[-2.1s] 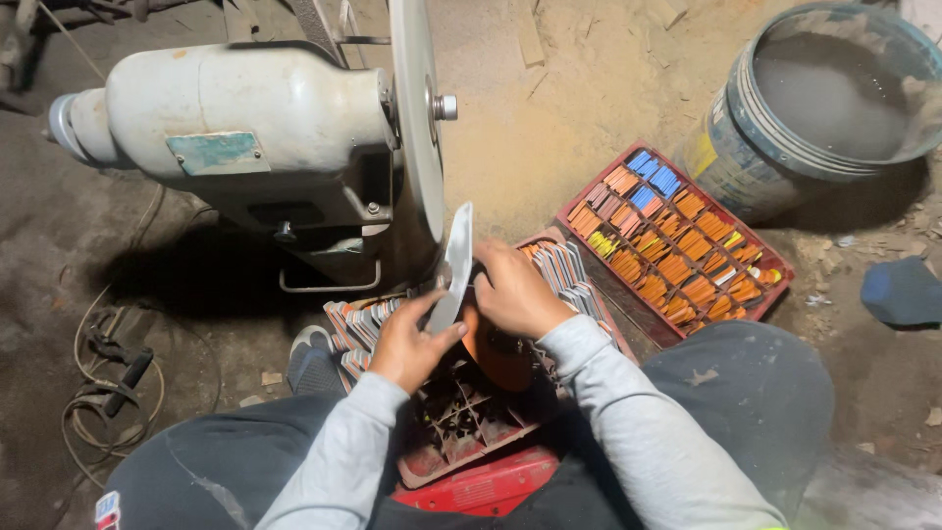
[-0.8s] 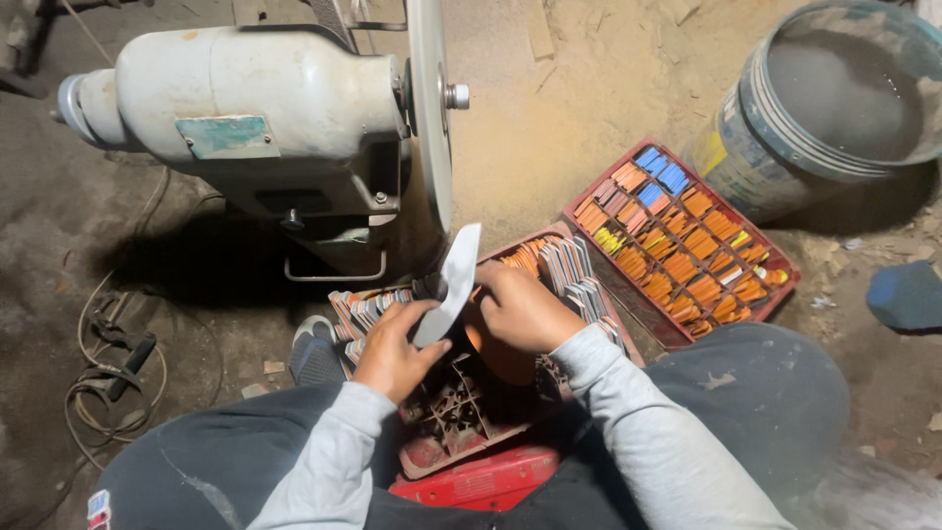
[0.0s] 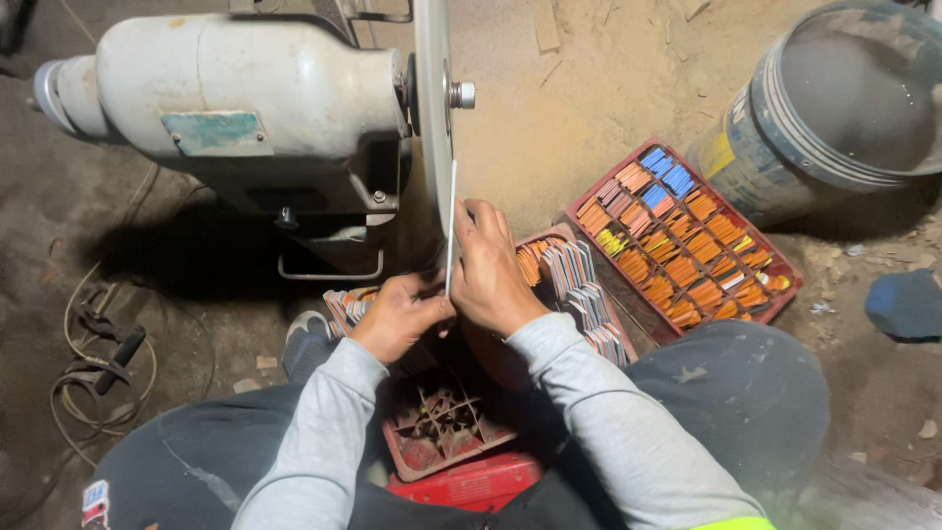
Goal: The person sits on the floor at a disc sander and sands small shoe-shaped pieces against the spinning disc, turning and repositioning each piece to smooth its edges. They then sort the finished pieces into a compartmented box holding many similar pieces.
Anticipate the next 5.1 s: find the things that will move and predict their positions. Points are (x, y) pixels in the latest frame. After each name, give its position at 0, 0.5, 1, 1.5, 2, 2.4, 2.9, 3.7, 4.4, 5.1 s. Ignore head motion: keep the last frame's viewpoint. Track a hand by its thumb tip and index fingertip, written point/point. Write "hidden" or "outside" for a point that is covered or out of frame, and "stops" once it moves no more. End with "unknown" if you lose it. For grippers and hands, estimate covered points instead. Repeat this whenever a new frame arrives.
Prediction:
white curved shoe-shaped piece: (450, 231) (459, 284) (453, 213) (447, 305) (472, 312) (460, 224) (451, 216) (456, 232) (454, 291) (455, 215)
left hand: (458, 303)/(465, 287) (419, 349)/(415, 303) (460, 286)/(459, 270) (450, 380)/(434, 351) (474, 356)/(446, 286) (479, 292)/(465, 255) (468, 280)/(469, 257) (478, 296)/(475, 265) (475, 356)/(455, 322) (476, 280)/(474, 258)
right hand: (465, 260)/(453, 197) (489, 332)/(463, 295) (463, 242)/(454, 175) (470, 344)/(442, 284) (511, 294)/(503, 268) (497, 203)/(473, 213) (486, 228)/(454, 182) (492, 241)/(465, 213) (493, 292)/(473, 289) (487, 223)/(459, 193)

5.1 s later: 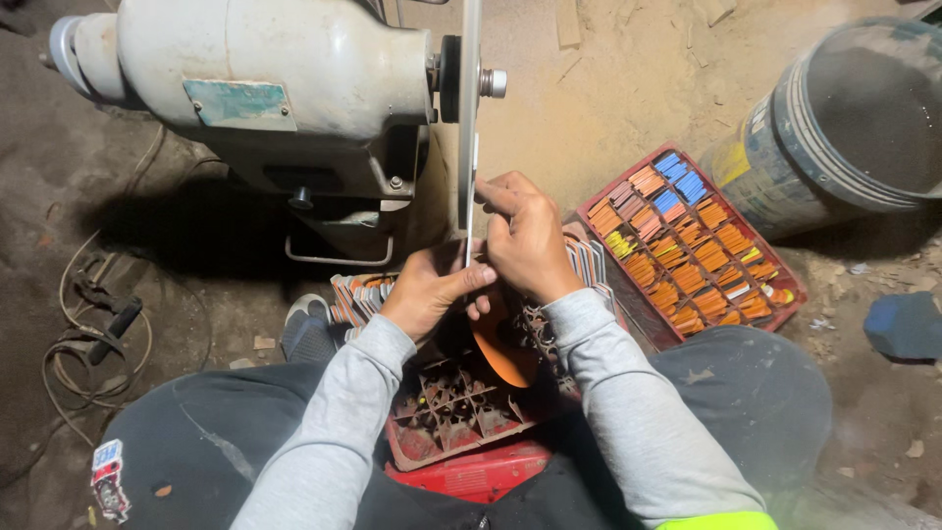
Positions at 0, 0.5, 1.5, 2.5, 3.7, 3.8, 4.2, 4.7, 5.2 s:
white curved shoe-shaped piece: (471, 206) (470, 274) (461, 290) (487, 319) (497, 243) (492, 228) (473, 213) (486, 293) (548, 343)
orange curved shoe-shaped piece: (495, 347) (495, 347) (495, 347) (495, 347) (495, 347) (495, 347) (495, 347) (495, 347) (500, 328)
left hand: (488, 274)/(486, 251) (482, 329)/(450, 287) (441, 339)/(420, 272) (429, 339)/(442, 291) (498, 311)/(487, 268) (495, 294)/(491, 259) (477, 281)/(483, 262) (454, 346)/(454, 299) (496, 352)/(516, 334)
right hand: (503, 217)/(477, 184) (508, 278)/(500, 273) (516, 300)/(489, 290) (528, 302)/(501, 298) (506, 265)/(504, 245) (512, 236)/(496, 201) (487, 235)/(469, 178) (499, 312)/(482, 288) (567, 363)/(571, 349)

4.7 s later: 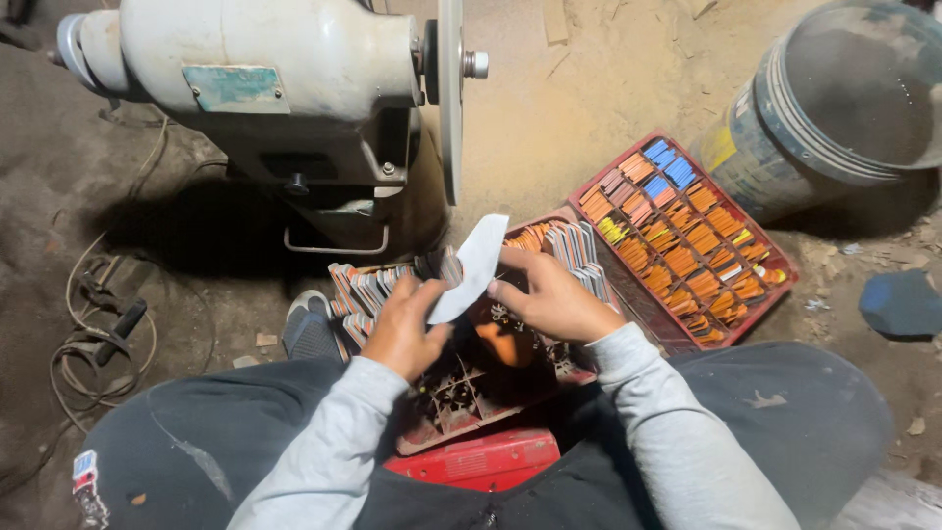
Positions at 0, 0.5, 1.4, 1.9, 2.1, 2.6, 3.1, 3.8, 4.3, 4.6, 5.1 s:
white curved shoe-shaped piece: (475, 265) (542, 320) (554, 334) stops
orange curved shoe-shaped piece: (497, 339) (496, 310) (499, 303) (511, 254) (481, 207) (463, 184) (477, 235) (460, 206) (480, 225) (462, 171) (459, 228)
left hand: (451, 329)/(449, 283) (492, 335)/(511, 318) (497, 334)/(506, 306) (484, 305)/(466, 243) (481, 278)/(476, 252) (469, 251)/(471, 256) (472, 296)/(455, 260) (465, 281)/(474, 269) (484, 289)/(478, 264) (467, 240)/(469, 242) (465, 307)/(474, 296)
right hand: (491, 291)/(475, 268) (563, 344)/(566, 331) (535, 270)/(538, 269) (531, 219)/(530, 220) (503, 197)/(488, 182) (484, 205)/(464, 165) (510, 227)/(484, 210) (481, 235)/(460, 182) (502, 228)/(478, 198) (485, 199)/(462, 145) (480, 256)/(459, 205)

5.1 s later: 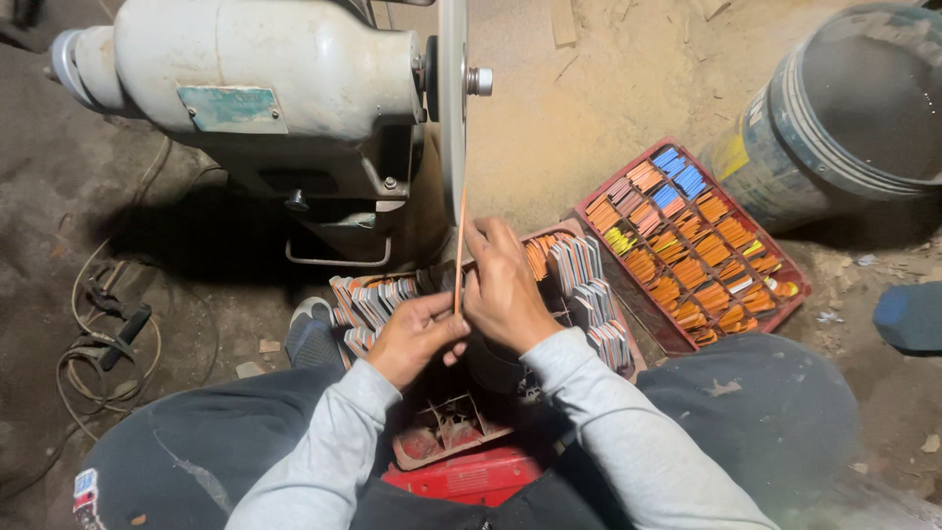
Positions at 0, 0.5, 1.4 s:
orange curved shoe-shaped piece: (461, 250) (479, 272) (456, 288)
left hand: (467, 323)/(477, 311) (473, 332)/(457, 295) (468, 354)/(461, 333)
right hand: (483, 272)/(462, 220) (508, 272)/(486, 248) (486, 297)/(455, 257)

